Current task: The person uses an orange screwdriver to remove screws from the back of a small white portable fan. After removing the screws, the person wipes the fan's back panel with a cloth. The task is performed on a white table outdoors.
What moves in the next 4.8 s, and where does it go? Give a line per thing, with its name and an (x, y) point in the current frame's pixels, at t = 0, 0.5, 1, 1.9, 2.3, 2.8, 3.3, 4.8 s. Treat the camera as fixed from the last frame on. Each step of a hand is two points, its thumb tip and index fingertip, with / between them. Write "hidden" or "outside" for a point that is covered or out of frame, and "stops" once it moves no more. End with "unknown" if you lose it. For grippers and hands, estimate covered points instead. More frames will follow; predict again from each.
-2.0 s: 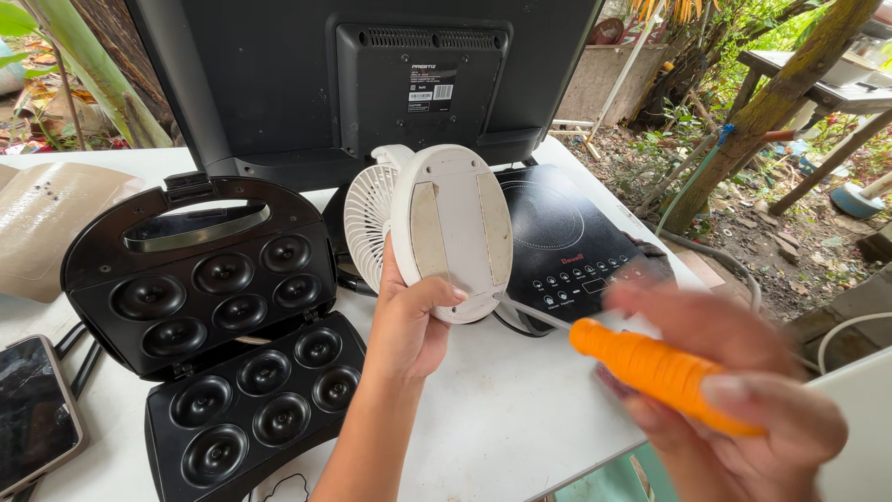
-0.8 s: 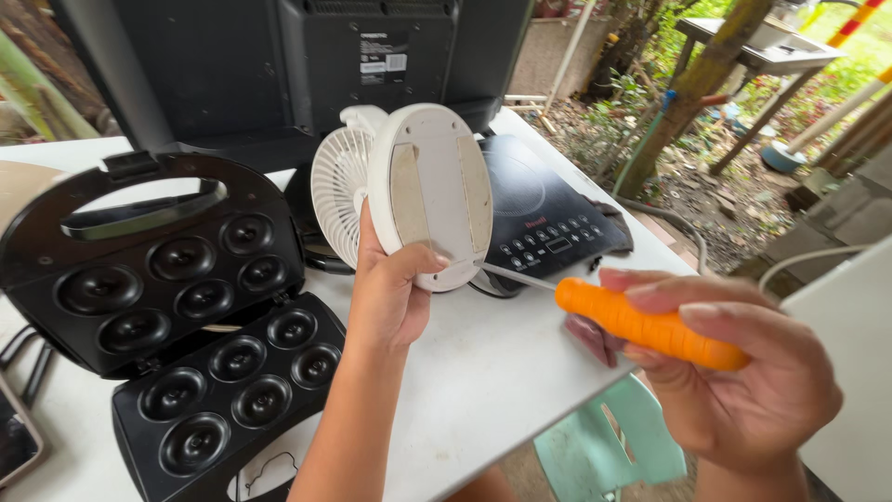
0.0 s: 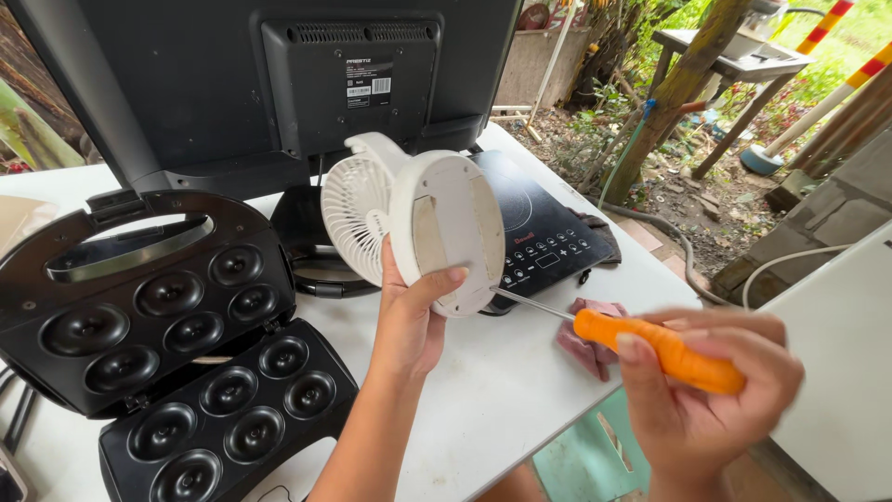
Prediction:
small white portable fan: (413, 227) (397, 218) (393, 219) (426, 233) (425, 235) (425, 235) (388, 225) (421, 222)
orange-handled screwdriver: (623, 336) (604, 324) (597, 323) (618, 363) (622, 365) (641, 411) (613, 355) (642, 406)
left hand: (460, 276)/(419, 216) (453, 271)/(429, 218) (453, 274)/(424, 222) (468, 290)/(447, 226) (470, 293)/(450, 226) (474, 296)/(458, 219) (449, 288)/(423, 208) (466, 297)/(442, 216)
right hand: (629, 341)/(714, 332) (618, 320)/(694, 318) (616, 321)/(681, 317) (610, 376)/(688, 356) (621, 390)/(671, 358) (654, 440)/(760, 457) (620, 360)/(704, 366) (640, 418)/(734, 419)

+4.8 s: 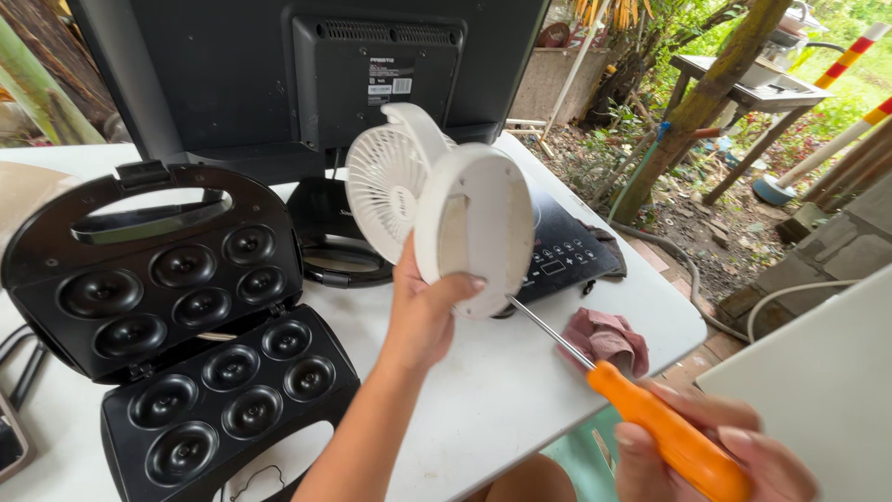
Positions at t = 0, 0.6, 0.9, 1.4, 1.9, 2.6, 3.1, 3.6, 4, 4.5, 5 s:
small white portable fan: (438, 212) (419, 206) (417, 205) (442, 187) (418, 182) (377, 174) (366, 187) (325, 176) (336, 145) (15, 18) outside
orange-handled screwdriver: (638, 404) (634, 390) (661, 388) (665, 369) (606, 371) (574, 341) (540, 298) (507, 279) (472, 304) (370, 254) (370, 260)
left hand: (475, 288)/(458, 209) (467, 283)/(448, 197) (454, 274)/(433, 185) (460, 256)/(440, 173) (450, 249)/(429, 175) (441, 240)/(411, 178) (414, 243)/(383, 179) (320, 204)/(301, 152) (350, 240)/(312, 149) (163, 143)/(66, 48) (163, 137)/(57, 35)
right hand: (635, 415)/(727, 422) (632, 420)/(781, 423) (671, 397)/(776, 413) (684, 388)/(716, 360) (645, 390)/(638, 350) (605, 350)/(634, 313) (530, 298)/(552, 257) (511, 264)/(530, 222) (494, 269)/(519, 226) (414, 296)/(460, 238) (412, 306)/(448, 249)

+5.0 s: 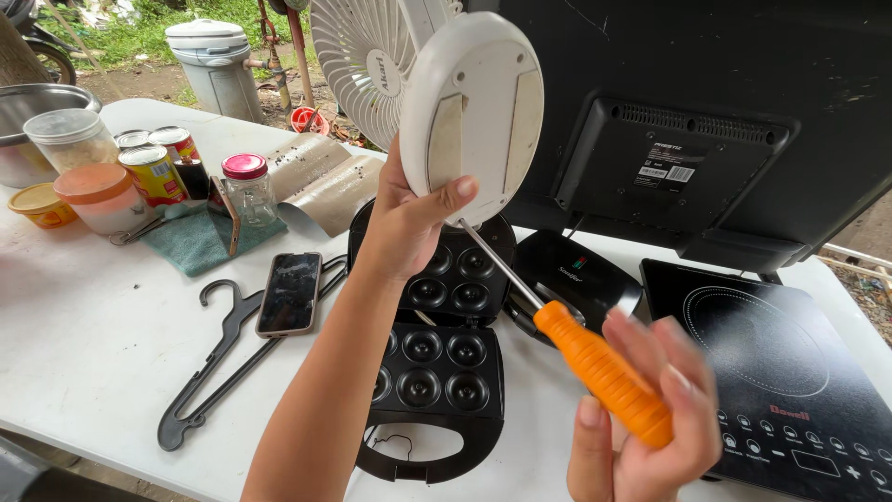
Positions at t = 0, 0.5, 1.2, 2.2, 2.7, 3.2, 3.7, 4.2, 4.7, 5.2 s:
small white portable fan: (429, 95) (447, 93) (440, 94) (435, 97) (449, 106) (460, 105) (449, 94) (449, 62) (480, 63) (471, 55)
orange-handled screwdriver: (571, 337) (571, 328) (552, 330) (541, 325) (536, 333) (559, 325) (548, 315) (515, 321) (527, 308) (531, 301)
left hand: (471, 185)/(447, 109) (481, 176)/(457, 103) (474, 180)/(451, 103) (472, 193)/(455, 113) (481, 189)/(459, 115) (490, 188)/(468, 120) (490, 186)/(472, 116) (484, 189)/(472, 104) (510, 183)/(504, 101) (503, 176)/(504, 95)
right hand: (591, 401)/(656, 368) (588, 374)/(650, 357) (569, 384)/(624, 368) (543, 359)/(589, 344) (545, 383)/(582, 368) (565, 371)/(595, 372) (554, 355)/(580, 343) (528, 334)/(539, 318) (535, 322)/(538, 310) (521, 334)/(539, 313)

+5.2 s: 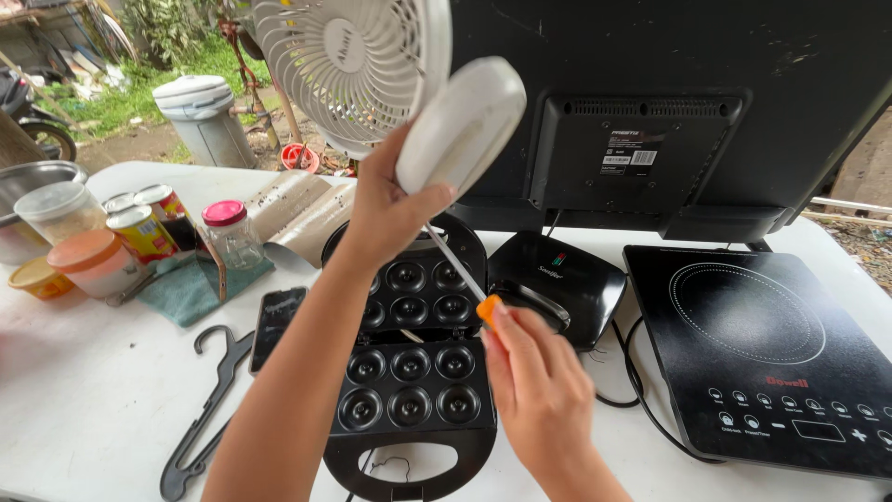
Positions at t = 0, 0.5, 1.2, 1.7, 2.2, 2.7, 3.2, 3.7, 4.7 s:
small white portable fan: (397, 86) (394, 88) (387, 93) (388, 83) (408, 84) (404, 95) (394, 92) (397, 88) (409, 114)
orange-handled screwdriver: (488, 308) (484, 315) (477, 323) (478, 317) (484, 324) (473, 330) (478, 331) (482, 333) (463, 351)
left hand: (447, 192)/(437, 117) (443, 196)/(436, 123) (442, 203)/(429, 130) (442, 195)/(436, 120) (452, 206)/(455, 134) (446, 214)/(441, 141) (442, 212)/(432, 140) (445, 208)/(437, 139) (455, 224)/(438, 164)
right hand: (483, 341)/(497, 318) (478, 348)/(500, 320) (480, 344)/(496, 318) (472, 349)/(488, 317) (485, 338)/(486, 316) (491, 340)/(471, 332) (507, 331)/(480, 334) (510, 331)/(476, 339) (488, 352)/(444, 363)

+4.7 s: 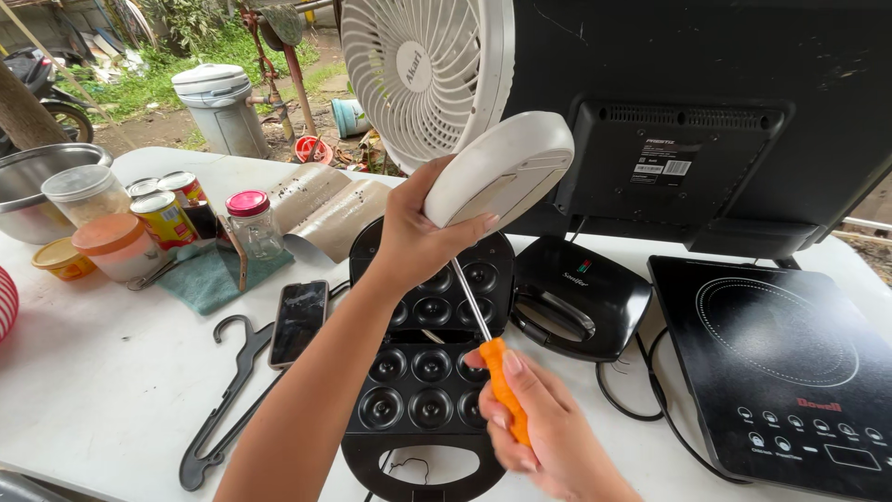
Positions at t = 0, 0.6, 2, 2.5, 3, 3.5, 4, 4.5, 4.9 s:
small white portable fan: (453, 112) (461, 89) (473, 77) (381, 52) (415, 87) (435, 105) (441, 98) (430, 91) (431, 90)
orange-handled screwdriver: (492, 353) (514, 329) (510, 325) (514, 356) (537, 336) (533, 338) (523, 331) (522, 320) (529, 324)
left hand: (492, 224)/(477, 164) (507, 205)/(496, 140) (518, 199)/(528, 134) (430, 127)/(399, 52) (449, 168)/(416, 91) (476, 205)/(452, 129) (480, 224)/(467, 159) (478, 219)/(471, 159) (480, 226)/(471, 171)
right hand: (518, 356)/(471, 364) (512, 349)/(523, 321) (531, 336)/(533, 308) (523, 380)/(489, 359) (539, 366)/(554, 321) (535, 362)/(544, 319) (535, 349)/(526, 320) (524, 348)/(534, 321) (549, 327)/(519, 319)

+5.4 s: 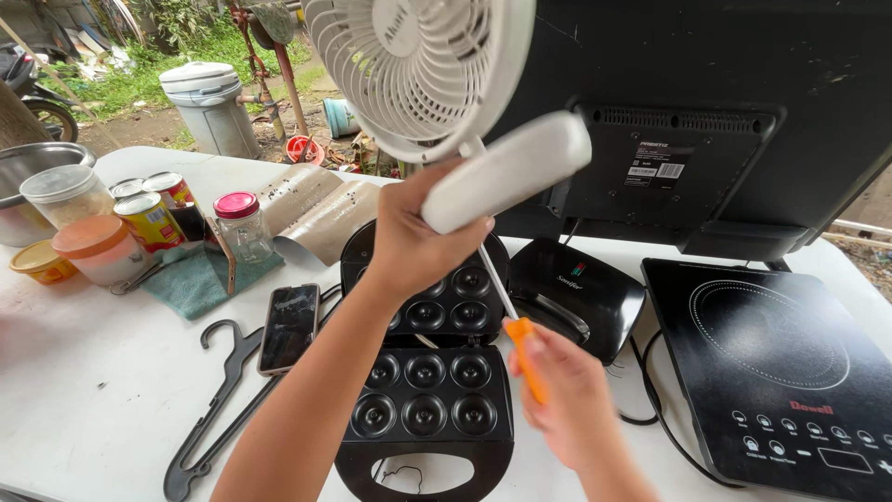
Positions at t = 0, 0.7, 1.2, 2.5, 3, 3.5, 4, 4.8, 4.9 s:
small white portable fan: (449, 86) (624, 159) (803, 306) (714, 286) (773, 303) (753, 287) (829, 333) (811, 308) (822, 311)
orange-handled screwdriver: (517, 329) (655, 437) outside outside outside outside outside outside outside
left hand: (483, 220)/(476, 158) (642, 311)/(656, 248) (812, 466)/(822, 404) (728, 412)/(734, 363) (763, 442)/(781, 398) (769, 437)/(793, 389) (789, 483)/(807, 427) (825, 475)/(725, 392) (831, 492)/(725, 400)
right hand: (530, 340)/(507, 330) (659, 452)/(676, 413) outside outside outside outside outside outside outside

